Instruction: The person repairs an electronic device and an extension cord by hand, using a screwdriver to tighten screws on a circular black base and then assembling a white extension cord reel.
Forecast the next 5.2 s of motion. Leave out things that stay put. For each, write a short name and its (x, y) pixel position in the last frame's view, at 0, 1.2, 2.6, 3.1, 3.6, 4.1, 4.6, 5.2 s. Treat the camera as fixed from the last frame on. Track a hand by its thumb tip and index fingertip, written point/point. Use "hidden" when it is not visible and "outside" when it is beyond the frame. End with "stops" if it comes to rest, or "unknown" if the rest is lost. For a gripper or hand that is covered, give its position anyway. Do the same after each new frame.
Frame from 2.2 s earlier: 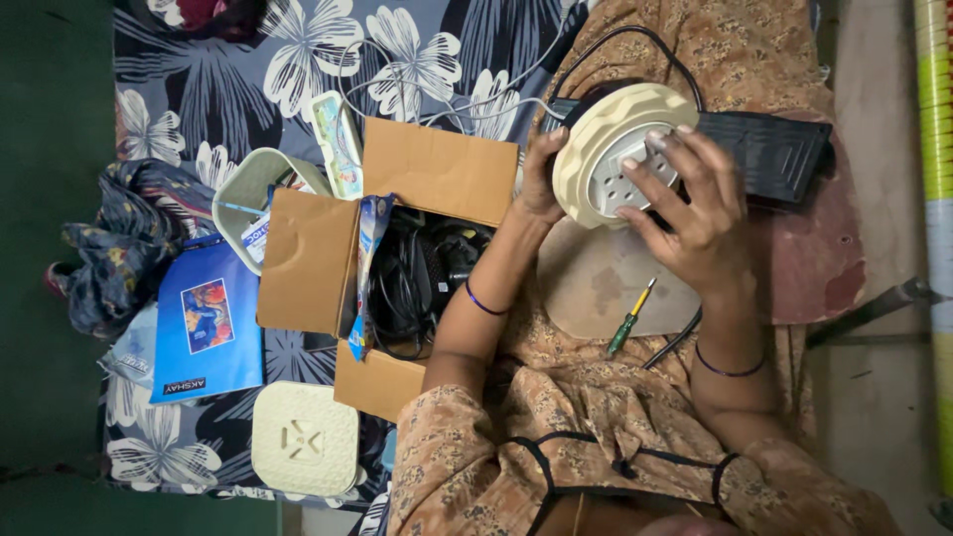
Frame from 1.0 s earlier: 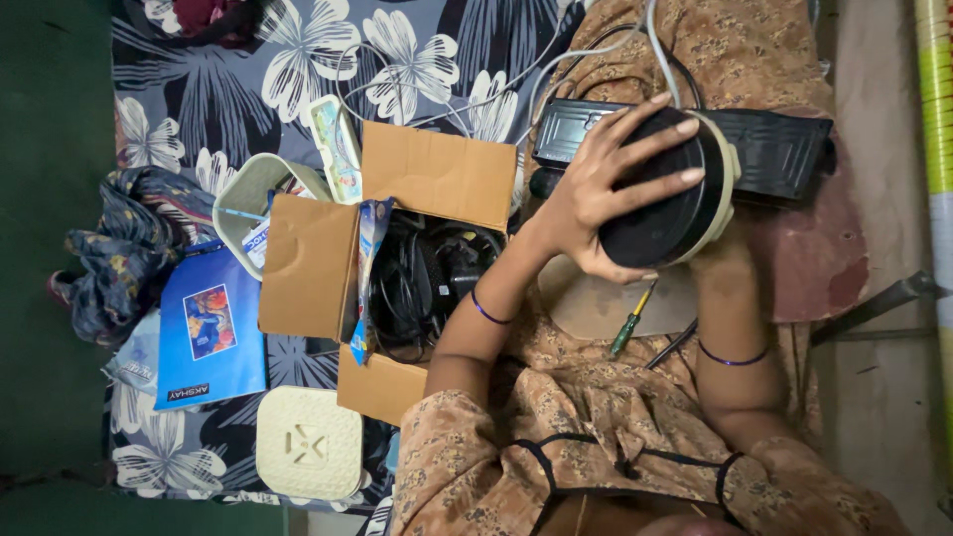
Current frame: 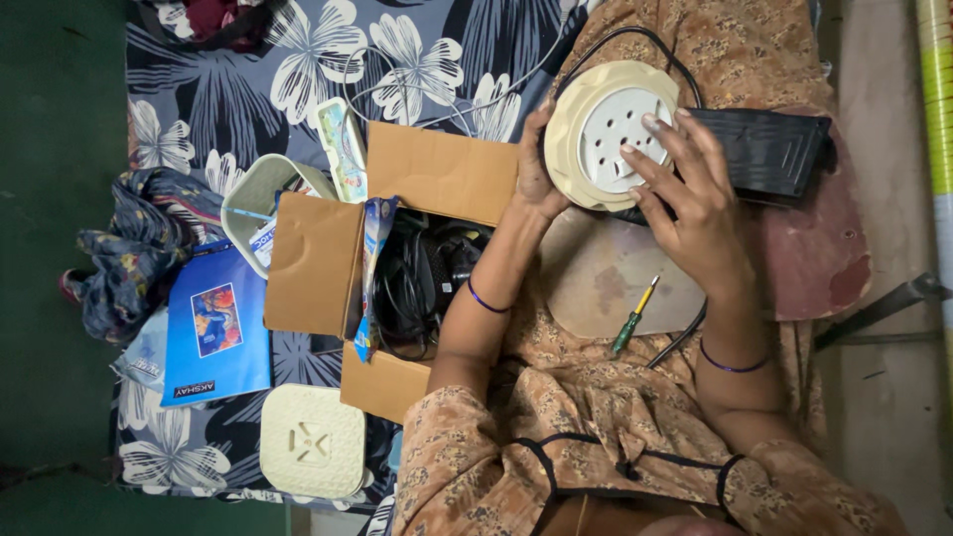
round cream and black extension cord reel: (614, 136) (629, 151) (622, 139) (669, 179) (626, 138) (628, 154) (626, 155) (617, 191)
left hand: (546, 110)/(591, 98) (572, 122)/(602, 121) (567, 124)/(613, 116) (656, 262)/(676, 146) (570, 145)/(618, 101) (570, 125)/(604, 122) (568, 120)/(605, 114) (590, 145)/(608, 145)
right hand: (633, 187)/(624, 151) (622, 204)/(624, 163) (620, 194)/(647, 136) (661, 177)/(684, 132) (658, 176)/(685, 133) (635, 210)/(608, 179) (668, 197)/(607, 185) (663, 210)/(597, 210)

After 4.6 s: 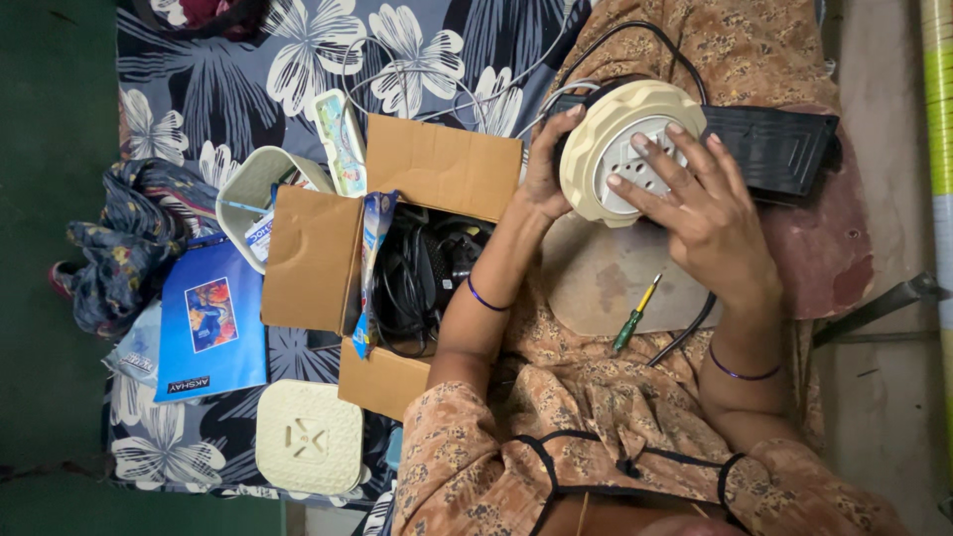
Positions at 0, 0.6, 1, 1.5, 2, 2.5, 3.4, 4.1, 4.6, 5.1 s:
round cream and black extension cord reel: (631, 152) (622, 188) (622, 194) (624, 193) (615, 203) (613, 208) (675, 169) (658, 141) (649, 142) (664, 156)
left hand: (573, 115)/(611, 110) (594, 141)/(612, 142) (577, 127)/(626, 149) (548, 146)/(598, 158) (520, 165)/(587, 152) (552, 185)/(604, 175) (648, 270)/(666, 94) (619, 212)/(629, 63) (578, 151)/(635, 151) (617, 221)/(642, 109)
right hand: (674, 195)/(613, 182) (668, 208)/(602, 208) (656, 223)/(608, 204) (637, 247)/(636, 184) (638, 245)/(634, 189) (629, 260)/(628, 188) (702, 179)/(716, 148) (669, 201)/(682, 172) (629, 212)/(647, 166) (664, 191)/(703, 159)

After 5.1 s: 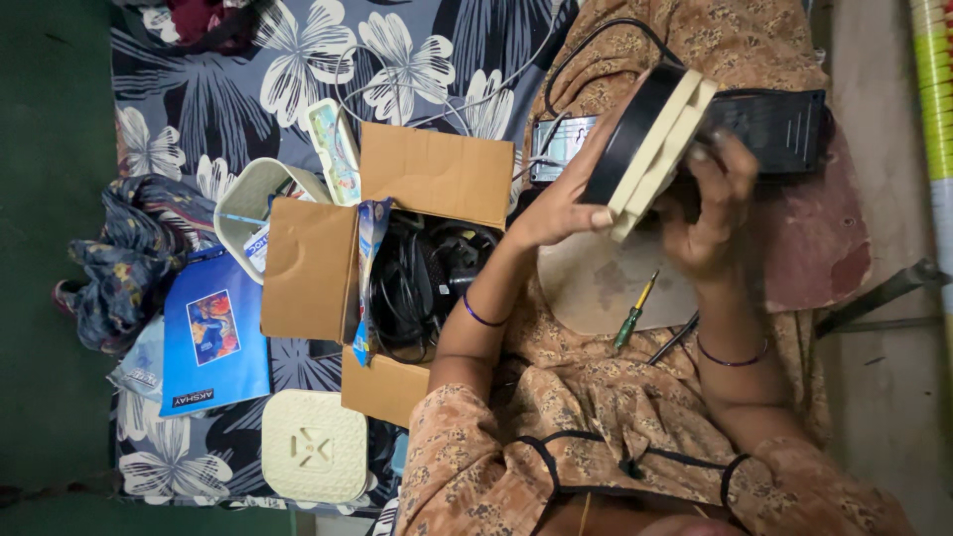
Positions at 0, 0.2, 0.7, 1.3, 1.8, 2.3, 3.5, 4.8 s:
round cream and black extension cord reel: (651, 152) (649, 164) (653, 174) (681, 238) (677, 216) (634, 145) (674, 156) (430, 203)
worn reddish-brown board: (703, 232) (703, 232) (703, 232) (703, 232) (703, 232) (703, 232) (704, 207) hidden
left hand: (606, 218)/(628, 106) (615, 259)/(627, 105) (608, 264)/(637, 111) (649, 334)/(691, 200) (615, 298)/(655, 148) (563, 167)/(626, 160) (640, 262)/(635, 88) (372, 237)/(423, 188)
right hand: (653, 187)/(690, 153) (639, 206)/(716, 159) (627, 214)/(703, 157) (658, 205)/(701, 146) (692, 217)/(750, 165) (627, 228)/(635, 181) (713, 129)/(735, 99) unknown

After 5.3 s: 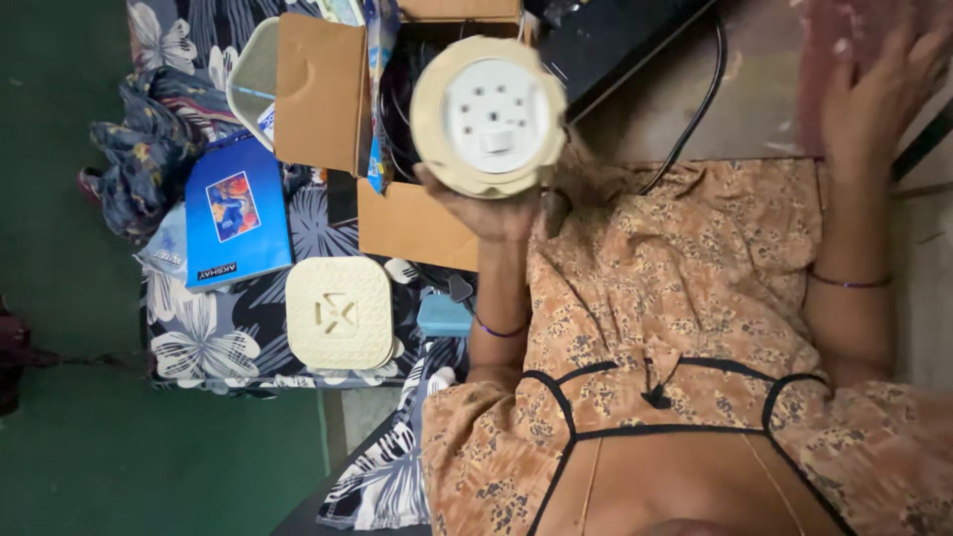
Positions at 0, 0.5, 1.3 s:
round cream and black extension cord reel: (488, 116) (577, 119) (571, 145)
worn reddish-brown board: (744, 67) (815, 48) (815, 48)
left hand: (413, 172)/(457, 99) (499, 157)/(549, 118) (532, 212)/(561, 171)
right hand: (845, 63)/(908, 13) (618, 157)/(597, 141) (600, 217)/(621, 122)

